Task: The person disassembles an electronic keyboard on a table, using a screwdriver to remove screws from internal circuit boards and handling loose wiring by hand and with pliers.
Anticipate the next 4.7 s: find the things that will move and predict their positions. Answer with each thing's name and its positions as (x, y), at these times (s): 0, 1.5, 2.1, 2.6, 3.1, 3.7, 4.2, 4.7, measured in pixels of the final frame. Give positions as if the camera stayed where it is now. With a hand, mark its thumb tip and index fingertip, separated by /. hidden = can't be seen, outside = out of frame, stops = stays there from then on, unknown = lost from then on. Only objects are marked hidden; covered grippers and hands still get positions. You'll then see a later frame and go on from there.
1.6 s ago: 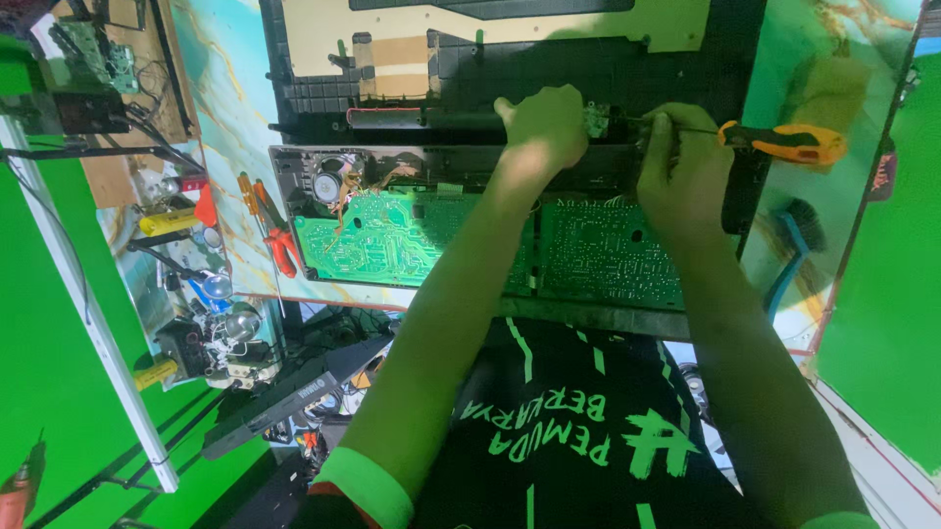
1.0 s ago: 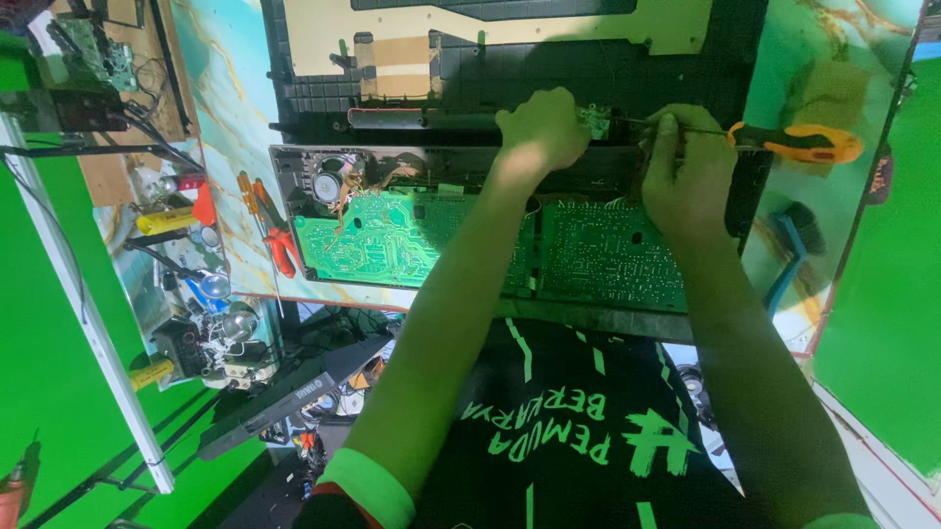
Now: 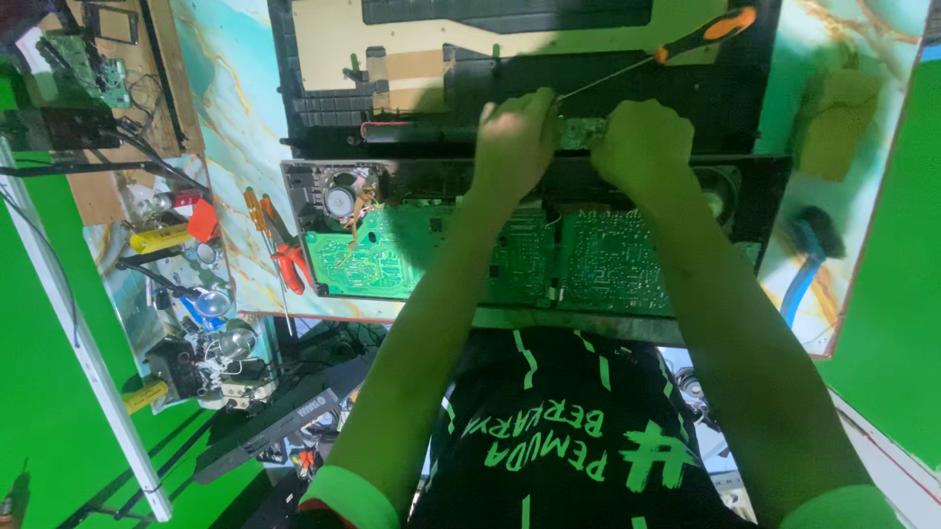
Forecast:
long screwdriver with orange and black handle: (673, 50) (657, 204) (496, 339) (340, 444) (260, 410) (226, 356) (155, 408) (219, 345)
left hand: (548, 109)/(546, 88) (522, 260)/(532, 269) (366, 368)/(372, 370) (220, 439)/(223, 442) (201, 445)/(205, 453) (121, 423)/(125, 410) (114, 361)/(131, 354) (161, 279)/(167, 268)
right hand: (599, 141)/(621, 130) (542, 273)/(537, 258) (411, 373)/(411, 360) (310, 451)/(303, 442) (276, 445)/(267, 445) (228, 384)/(224, 377) (146, 407)/(144, 395) (175, 320)/(174, 310)

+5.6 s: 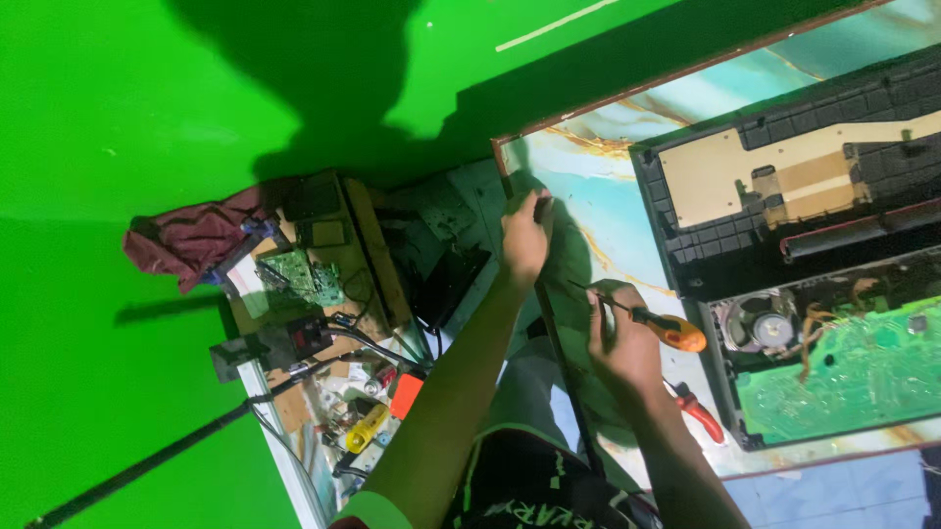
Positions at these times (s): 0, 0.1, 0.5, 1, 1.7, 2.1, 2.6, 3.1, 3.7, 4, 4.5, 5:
long screwdriver with orange and black handle: (651, 320) (651, 326) (632, 323) (646, 332) (821, 528) outside outside outside outside outside outside outside
left hand: (550, 209)/(541, 195) (552, 204)/(542, 190) (528, 196)/(518, 183) (512, 193)/(508, 177) (589, 372)/(602, 352) outside outside outside outside outside outside outside
right hand: (596, 310)/(601, 293) (596, 308)/(600, 292) (573, 308)/(575, 298) (581, 313)/(585, 301) (696, 413)/(707, 406) outside outside outside outside outside outside outside

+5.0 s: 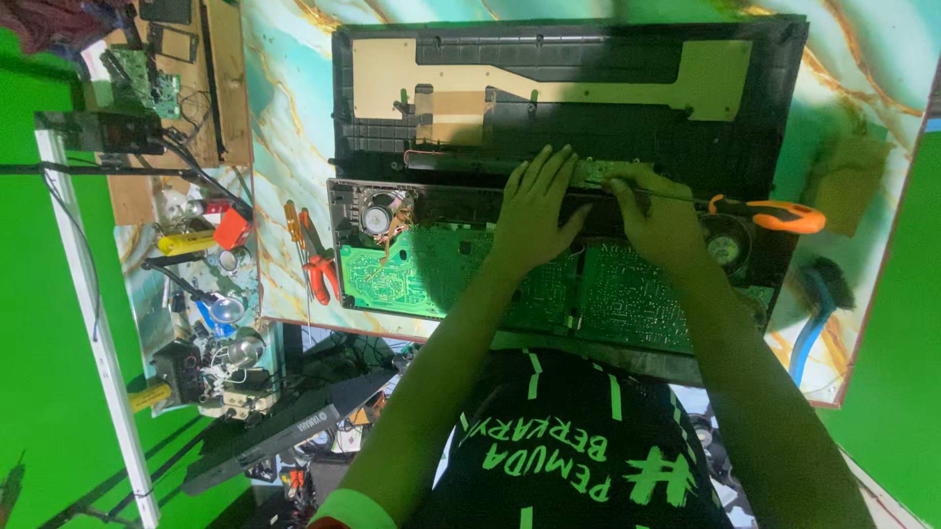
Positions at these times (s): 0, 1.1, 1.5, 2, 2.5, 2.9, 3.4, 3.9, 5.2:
long screwdriver with orange and black handle: (732, 207) (680, 200) (607, 165) (601, 212) (575, 205) (597, 186) (596, 196) (620, 202) (608, 208)
left hand: (583, 211)/(569, 157) (582, 216)/(571, 157) (612, 220)/(609, 161) (592, 210)/(593, 199) (567, 212)/(564, 206) (578, 206)/(579, 187) (594, 206)/(594, 190) (595, 209)/(604, 194) (578, 221)/(594, 191)
right hand: (613, 185)/(612, 177) (602, 204)/(604, 196) (644, 195)/(645, 152) (603, 222)/(602, 192) (558, 208)/(538, 160) (587, 203)/(587, 164) (597, 213)/(585, 178) (605, 225)/(602, 165) (587, 227)/(604, 186)

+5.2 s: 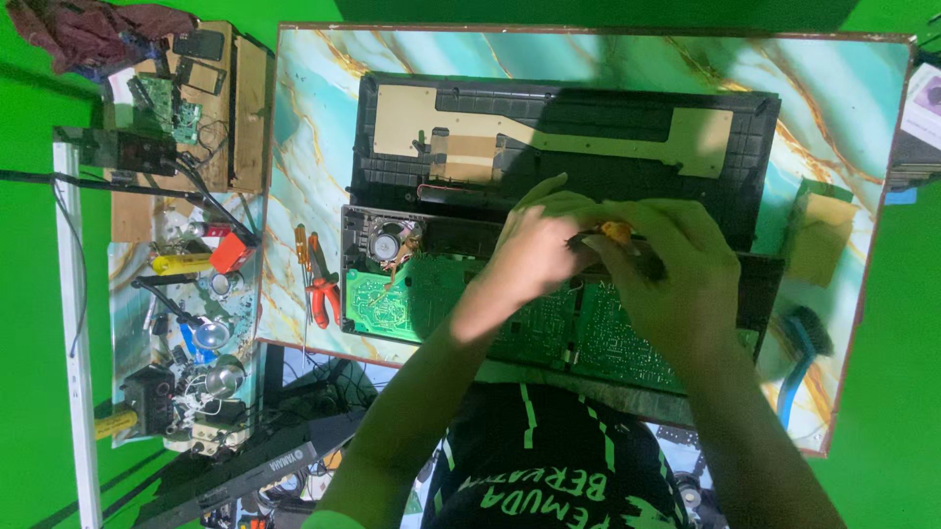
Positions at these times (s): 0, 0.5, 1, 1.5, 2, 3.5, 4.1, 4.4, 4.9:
long screwdriver with orange and black handle: (613, 232) (636, 219) (635, 223) (627, 220) (616, 232) (592, 212) (646, 222) (625, 232) (624, 237)
left hand: (582, 248)/(597, 221) (617, 238)/(631, 200) (609, 248)/(627, 207) (608, 237)/(624, 208) (590, 245)/(618, 218) (614, 230)/(605, 202) (579, 233)/(596, 194) (597, 238)/(610, 225) (590, 238)/(593, 236)
right hand: (598, 243)/(614, 206) (619, 223)/(631, 178) (618, 236)/(629, 174) (601, 229)/(627, 177) (605, 248)/(624, 185) (653, 218)/(660, 178) (617, 236)/(607, 217) (595, 244)/(599, 221) (595, 243)/(601, 203)

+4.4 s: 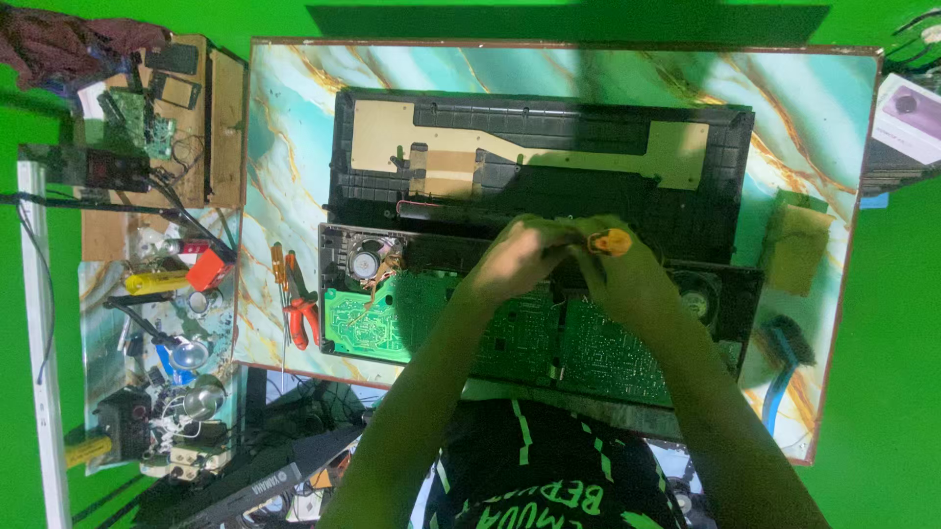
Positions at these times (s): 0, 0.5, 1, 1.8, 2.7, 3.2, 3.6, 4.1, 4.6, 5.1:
long screwdriver with orange and black handle: (604, 242) (603, 247) (610, 237) (612, 250) (677, 237) (682, 238) (700, 250) stops
left hand: (577, 249)/(590, 235) (570, 248)/(574, 246) (584, 247)/(584, 231) (580, 243)/(573, 235) (554, 259)/(553, 229) (559, 254)/(564, 230) (565, 238)/(555, 244) (556, 239)/(549, 231) (551, 218)/(539, 234) (551, 225)/(543, 226)
right hand: (575, 255)/(578, 232) (575, 255)/(580, 215) (585, 244)/(599, 215) (578, 250)/(597, 196) (614, 239)/(617, 239) (620, 234)/(620, 231) (636, 231)/(637, 225) (638, 223)/(630, 220) stops

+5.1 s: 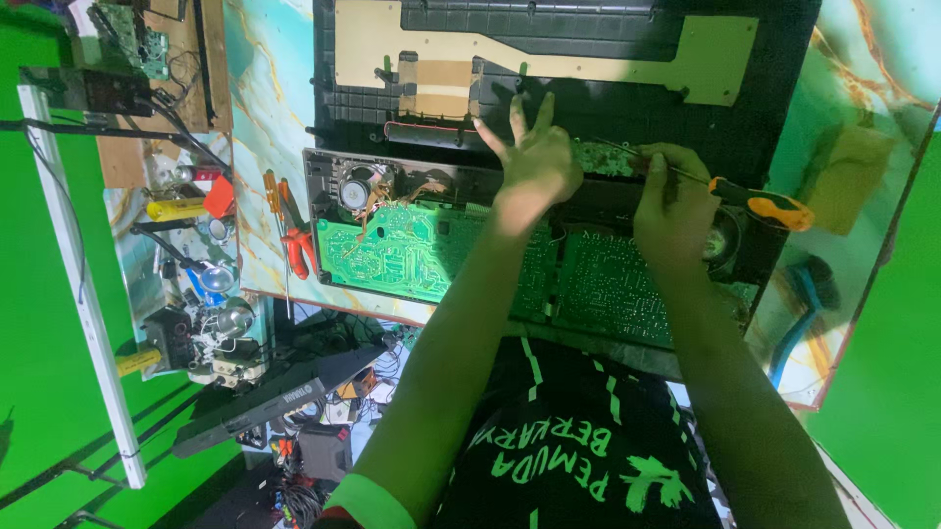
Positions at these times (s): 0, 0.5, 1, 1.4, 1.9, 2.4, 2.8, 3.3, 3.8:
long screwdriver with orange and black handle: (734, 194) (716, 177) (636, 50) (648, 68) (660, 99) (688, 234) (693, 294) (633, 323) (467, 365)
left hand: (559, 159)/(550, 160) (571, 159)/(580, 135) (552, 148)/(552, 150) (556, 160)/(555, 155) (556, 163)/(555, 178) (569, 241)/(563, 232) (563, 319)/(568, 318) (513, 368)/(523, 361) (398, 427)/(418, 414)
right hand: (654, 158)/(645, 154) (633, 157)/(627, 150) (599, 174)/(618, 177) (597, 192)/(619, 183) (600, 184)/(619, 179) (578, 252)/(591, 241) (578, 329)/(583, 315) (539, 358)/(541, 347) (439, 393)/(436, 378)

